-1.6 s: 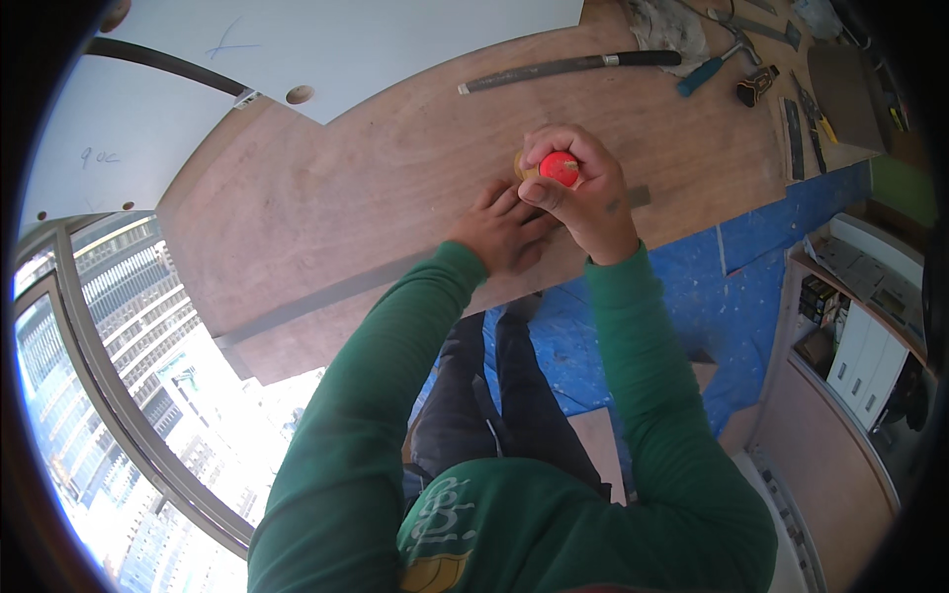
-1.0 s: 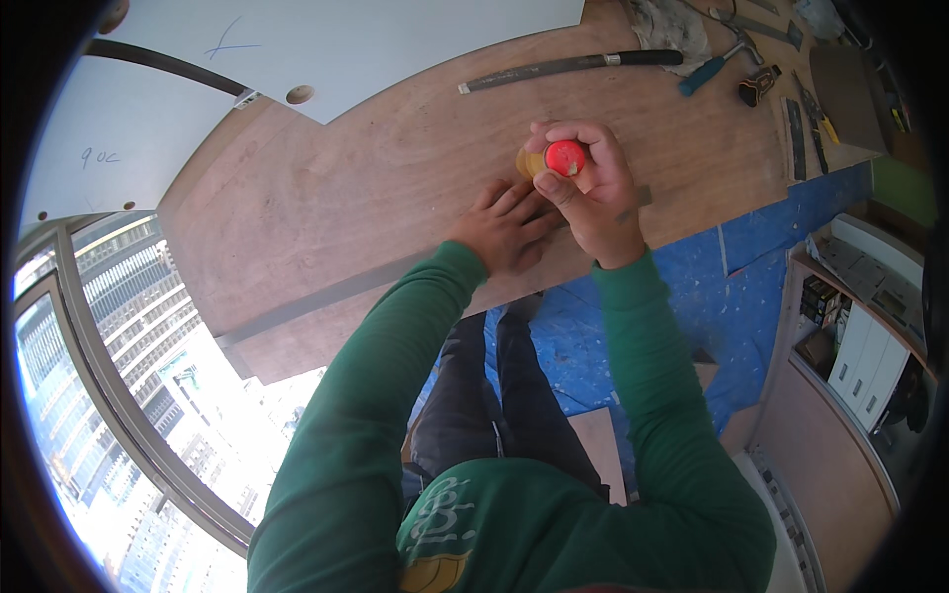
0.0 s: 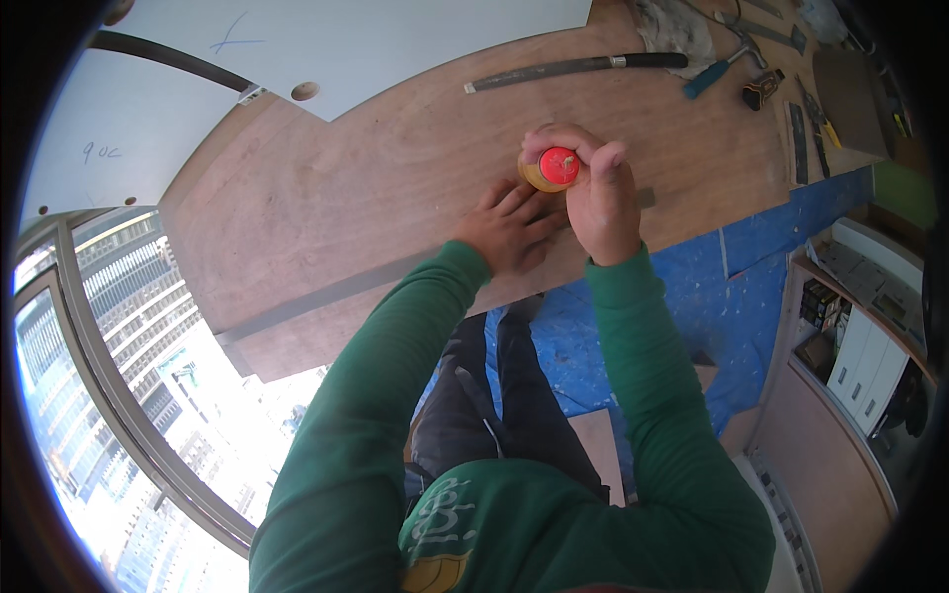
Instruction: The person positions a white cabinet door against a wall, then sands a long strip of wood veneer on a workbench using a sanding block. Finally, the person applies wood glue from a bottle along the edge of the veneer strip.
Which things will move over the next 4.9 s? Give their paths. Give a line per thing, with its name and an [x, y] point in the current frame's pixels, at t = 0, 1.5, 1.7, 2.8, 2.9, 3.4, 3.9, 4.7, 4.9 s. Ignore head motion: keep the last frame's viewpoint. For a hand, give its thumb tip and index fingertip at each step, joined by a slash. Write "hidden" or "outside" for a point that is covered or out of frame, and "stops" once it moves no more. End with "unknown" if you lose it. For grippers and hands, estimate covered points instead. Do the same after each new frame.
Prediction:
plastic bottle of yellow glue with red cap: [547, 168] [548, 167] [548, 167] [548, 167] [548, 166] [544, 168] [545, 158] [718, 181] [707, 190]
right hand: [582, 144]/[535, 146] [598, 118]/[543, 139] [614, 106]/[573, 123] [538, 190]/[579, 133] [519, 180]/[548, 121] [545, 192]/[545, 122] [521, 176]/[553, 134] [705, 183]/[720, 169] [721, 209]/[727, 179]

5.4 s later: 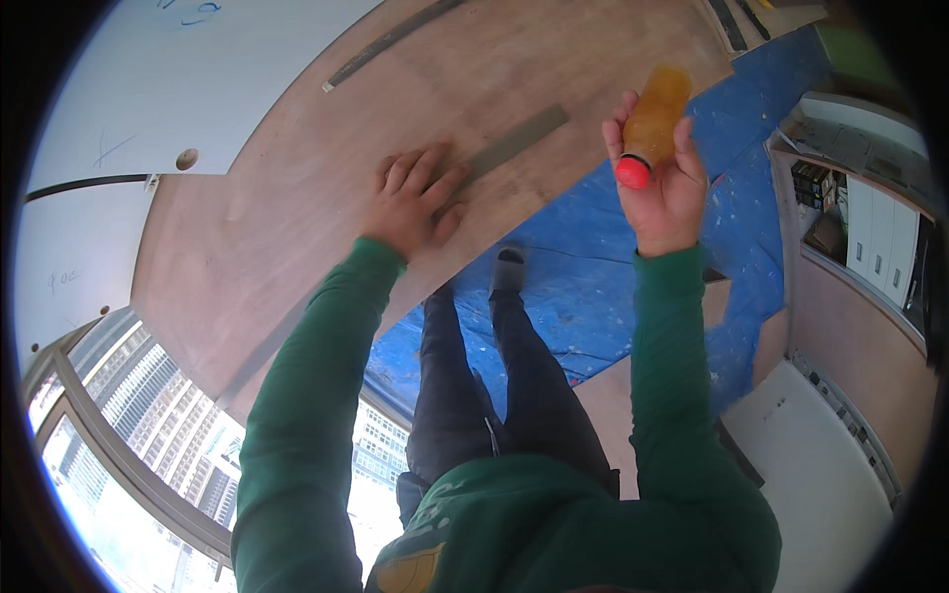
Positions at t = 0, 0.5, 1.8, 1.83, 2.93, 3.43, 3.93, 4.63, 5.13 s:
plastic bottle of yellow glue with red cap: [652, 122] [661, 105] [691, 116] [691, 115] [669, 84] [650, 72] [645, 79] [654, 73] [634, 70]
left hand: [451, 205]/[461, 167] [451, 201]/[447, 170] [490, 184]/[491, 159] [488, 180]/[489, 156] [482, 168]/[481, 149] stops
right hand: [687, 118]/[656, 90] [653, 110]/[655, 85] [685, 100]/[680, 95] [686, 98]/[680, 93] [646, 68]/[655, 63] [595, 71]/[619, 59] [591, 81]/[613, 69] [595, 76]/[620, 63] [578, 72]/[605, 62]

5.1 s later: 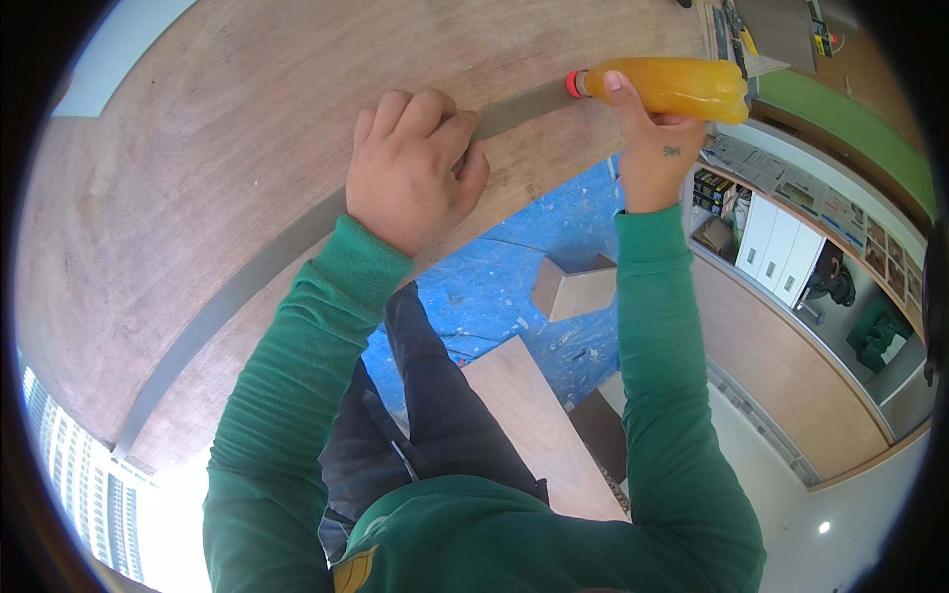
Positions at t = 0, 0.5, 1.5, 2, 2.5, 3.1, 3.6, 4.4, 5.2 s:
plastic bottle of yellow glue with red cap: [663, 87] [681, 83] [645, 97] [661, 86] [642, 114] [625, 122] [653, 105] [611, 105] [606, 129]
left hand: [469, 147]/[472, 127] [466, 143]/[472, 127] [467, 143]/[471, 128] [467, 142]/[474, 118] [468, 143]/[474, 119] [467, 142]/[471, 126] [465, 140]/[474, 120] [452, 138]/[473, 107] [436, 140]/[462, 97]
right hand: [616, 71]/[641, 69] [634, 65]/[656, 66] [598, 83]/[628, 72] [606, 68]/[626, 66] [586, 95]/[604, 89] [577, 106]/[595, 98] [583, 92]/[595, 93] [554, 85]/[565, 90] [538, 113]/[557, 103]

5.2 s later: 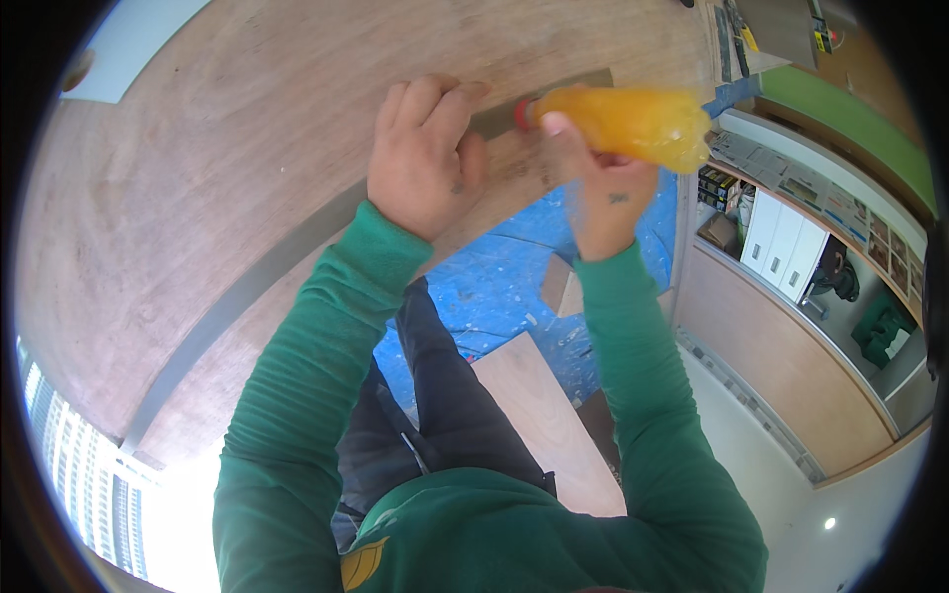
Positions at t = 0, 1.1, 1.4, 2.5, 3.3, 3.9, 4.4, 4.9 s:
plastic bottle of yellow glue with red cap: [618, 122] [629, 103] [625, 97] [624, 95] [583, 152] [680, 100] [643, 121] [662, 98]
left hand: [457, 132]/[482, 91] [445, 127]/[481, 84] [443, 126]/[479, 84] [447, 127]/[478, 87] [441, 127]/[474, 86] [438, 131]/[472, 88] [433, 130]/[469, 89] [430, 133]/[464, 91]
right hand: [555, 107]/[571, 97] [556, 92]/[570, 93] [559, 84]/[570, 95] [544, 89]/[562, 86] [517, 137]/[543, 119] [625, 84]/[641, 78] [592, 107]/[604, 102] [618, 84]/[642, 79]

